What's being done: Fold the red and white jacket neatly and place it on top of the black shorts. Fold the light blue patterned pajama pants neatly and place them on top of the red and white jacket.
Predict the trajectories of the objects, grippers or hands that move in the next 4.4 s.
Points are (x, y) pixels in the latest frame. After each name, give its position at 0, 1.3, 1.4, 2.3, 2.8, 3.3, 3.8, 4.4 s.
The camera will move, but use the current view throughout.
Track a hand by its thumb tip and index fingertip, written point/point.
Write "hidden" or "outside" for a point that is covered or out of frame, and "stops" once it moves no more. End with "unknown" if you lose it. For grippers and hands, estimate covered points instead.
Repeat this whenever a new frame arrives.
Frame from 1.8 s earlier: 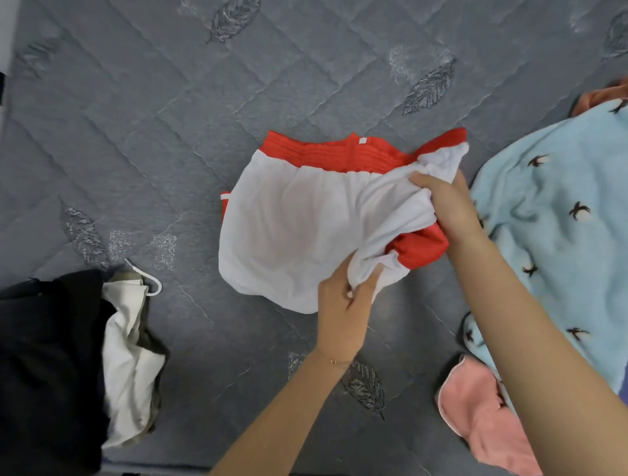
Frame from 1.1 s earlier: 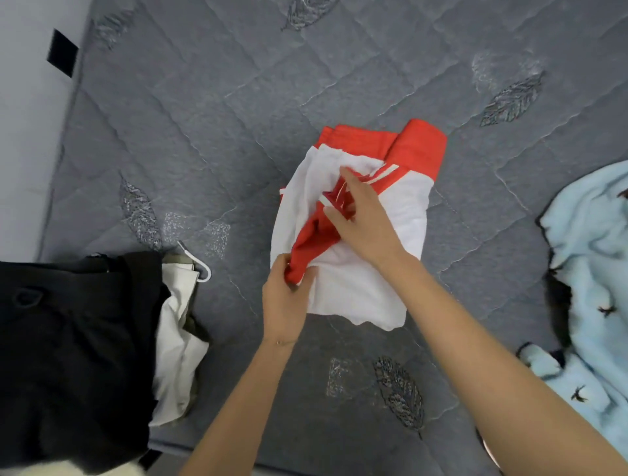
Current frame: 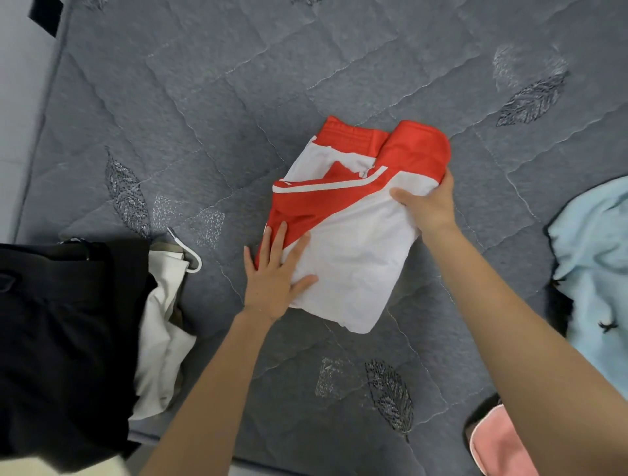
red and white jacket: (348, 226) (366, 299) (366, 305) (98, 332) (34, 336) (40, 337) (41, 322) (41, 322)
left hand: (316, 272)/(303, 234) (332, 333)/(315, 310) (327, 332)/(314, 318) outside outside outside outside unknown
right hand: (390, 191)/(436, 166) (431, 330)/(451, 283) (431, 340)/(428, 309) outside/(113, 412) outside/(43, 368) outside outside unknown

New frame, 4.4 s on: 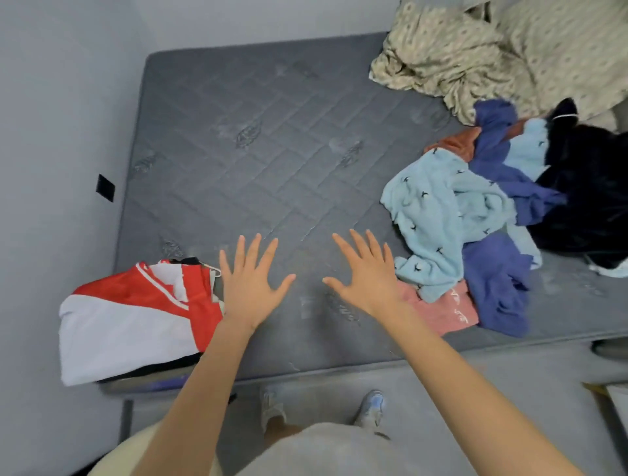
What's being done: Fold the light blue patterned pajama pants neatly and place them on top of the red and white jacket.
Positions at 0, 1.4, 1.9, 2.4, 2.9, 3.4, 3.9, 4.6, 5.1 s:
light blue patterned pajama pants: (442, 216) (442, 216) (433, 217) (439, 197) (371, 194) (323, 245) (340, 267) (348, 224) (353, 273)
left hand: (291, 275)/(273, 247) (466, 206)/(438, 191) (443, 210)/(430, 201) (444, 165)/(445, 160) (367, 139)/(362, 141) (298, 142)/(300, 144) (335, 152)/(336, 155) (277, 173)/(281, 170) (361, 208)/(350, 173)
right hand: (324, 274)/(336, 229) (505, 199)/(519, 177) (483, 203)/(493, 203) (485, 161)/(500, 169) (426, 132)/(438, 142) (348, 213)/(388, 213) (353, 223)/(372, 182) (380, 130)/(392, 150) (339, 176)/(342, 187)

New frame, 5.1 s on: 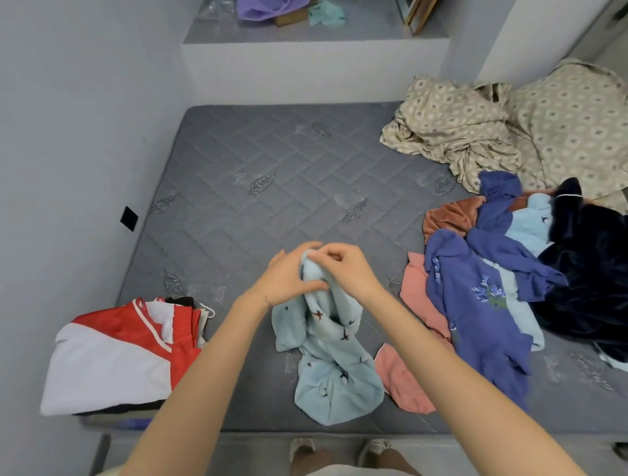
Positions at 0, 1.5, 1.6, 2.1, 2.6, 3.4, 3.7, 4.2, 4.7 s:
light blue patterned pajama pants: (329, 339) (294, 329) (292, 324) (279, 332) (265, 317) (278, 281) (272, 277) (275, 280) (274, 242)
left hand: (330, 284)/(326, 249) (274, 248)/(276, 249) (267, 248)/(271, 250) (265, 265)/(256, 257) (190, 203)/(196, 207) (188, 191)/(188, 204) (246, 183)/(245, 192) (281, 218)/(267, 196) (276, 152)/(272, 137)
right hand: (311, 254)/(312, 265) (278, 292)/(279, 285) (287, 270)/(293, 252) (251, 283)/(261, 273) (305, 294)/(313, 290) (335, 196)/(333, 197) (296, 179)/(291, 182) (281, 196)/(280, 196) (271, 148)/(308, 152)

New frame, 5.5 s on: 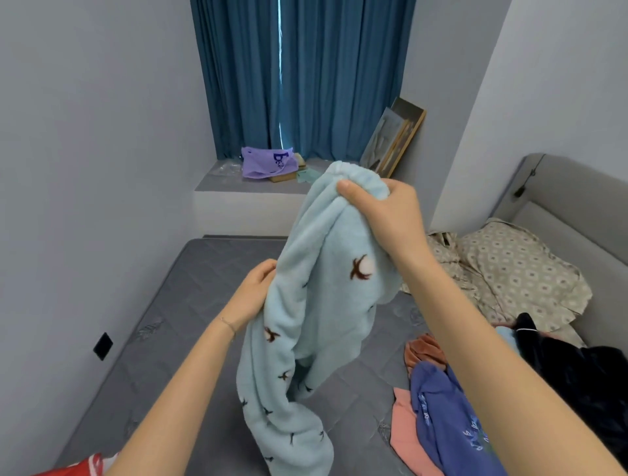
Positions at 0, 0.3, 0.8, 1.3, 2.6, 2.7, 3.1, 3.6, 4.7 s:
light blue patterned pajama pants: (314, 314) (332, 324) (356, 347) (339, 359) (424, 424) (427, 424) (404, 405) (377, 403) (353, 383)
left hand: (285, 266)/(291, 275) (291, 296)/(309, 302) (342, 331)/(355, 343) (294, 317)/(294, 329) (401, 446)/(386, 411) (419, 442)/(394, 397) (365, 367)/(375, 362) (343, 379)/(334, 385) (329, 333)/(333, 358)
right hand: (341, 181)/(346, 194) (341, 192)/(348, 200) (363, 217)/(380, 228) (400, 268)/(416, 279) (456, 359)/(455, 367) (456, 362)/(455, 366) (460, 351)/(471, 366) (427, 335)/(433, 352) (382, 321)/(380, 327)

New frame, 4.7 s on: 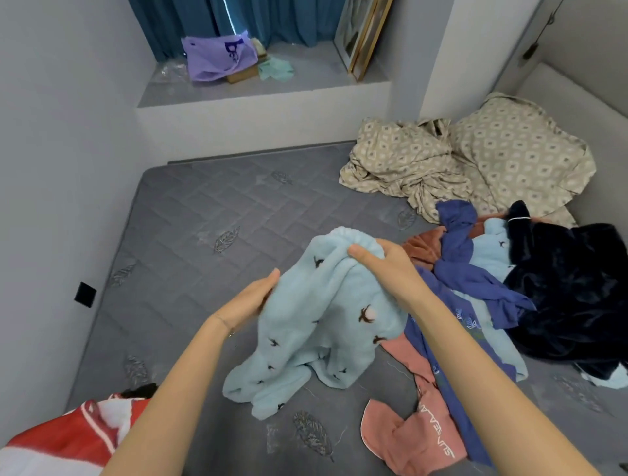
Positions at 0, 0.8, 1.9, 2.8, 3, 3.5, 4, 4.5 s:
light blue patterned pajama pants: (319, 319) (320, 337) (314, 334) (304, 349) (307, 356) (299, 345) (306, 345) (314, 363)
left hand: (285, 268)/(299, 290) (334, 286)/(333, 273) (253, 308)/(261, 303) (311, 300)/(308, 288) (317, 317)/(317, 304) (234, 291)/(230, 289) (284, 299)/(282, 296) (328, 331)/(328, 313)
right hand: (349, 245)/(348, 251) (336, 274)/(345, 281) (421, 260)/(414, 267) (299, 275)/(300, 261) (313, 262)/(335, 267) (358, 302)/(362, 300) (322, 298)/(328, 308) (336, 282)/(322, 297)

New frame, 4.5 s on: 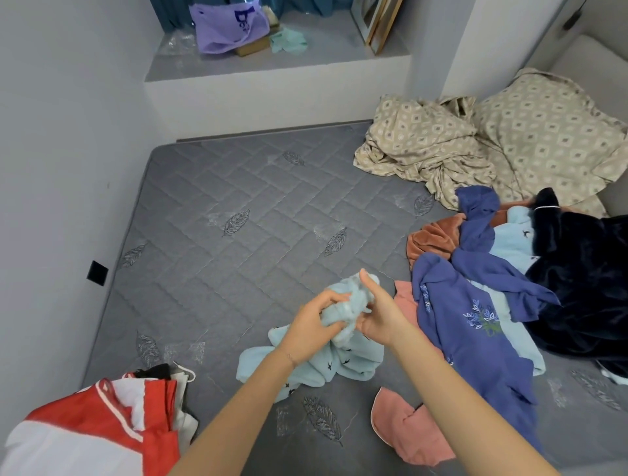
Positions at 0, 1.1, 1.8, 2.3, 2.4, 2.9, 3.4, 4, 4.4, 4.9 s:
light blue patterned pajama pants: (329, 353) (238, 234) (338, 311) (422, 323) (418, 328) (394, 330) (394, 330) (361, 345) (353, 337) (360, 339)
left hand: (346, 323)/(347, 305) (157, 206)/(167, 190) (342, 253)/(324, 263) (468, 288)/(457, 290) (457, 288)/(449, 291) (411, 289)/(401, 270) (313, 334)/(300, 315) (262, 331)/(257, 317) (237, 300)/(235, 304) (258, 334)/(245, 311)
right hand: (355, 272)/(340, 287) (230, 51)/(183, 49) (445, 252)/(443, 251) (525, 301)/(533, 313) (523, 307)/(532, 314) (486, 305)/(510, 292) (357, 325)/(372, 302) (322, 325)/(328, 314) (338, 302)/(338, 300) (335, 312)/(348, 299)

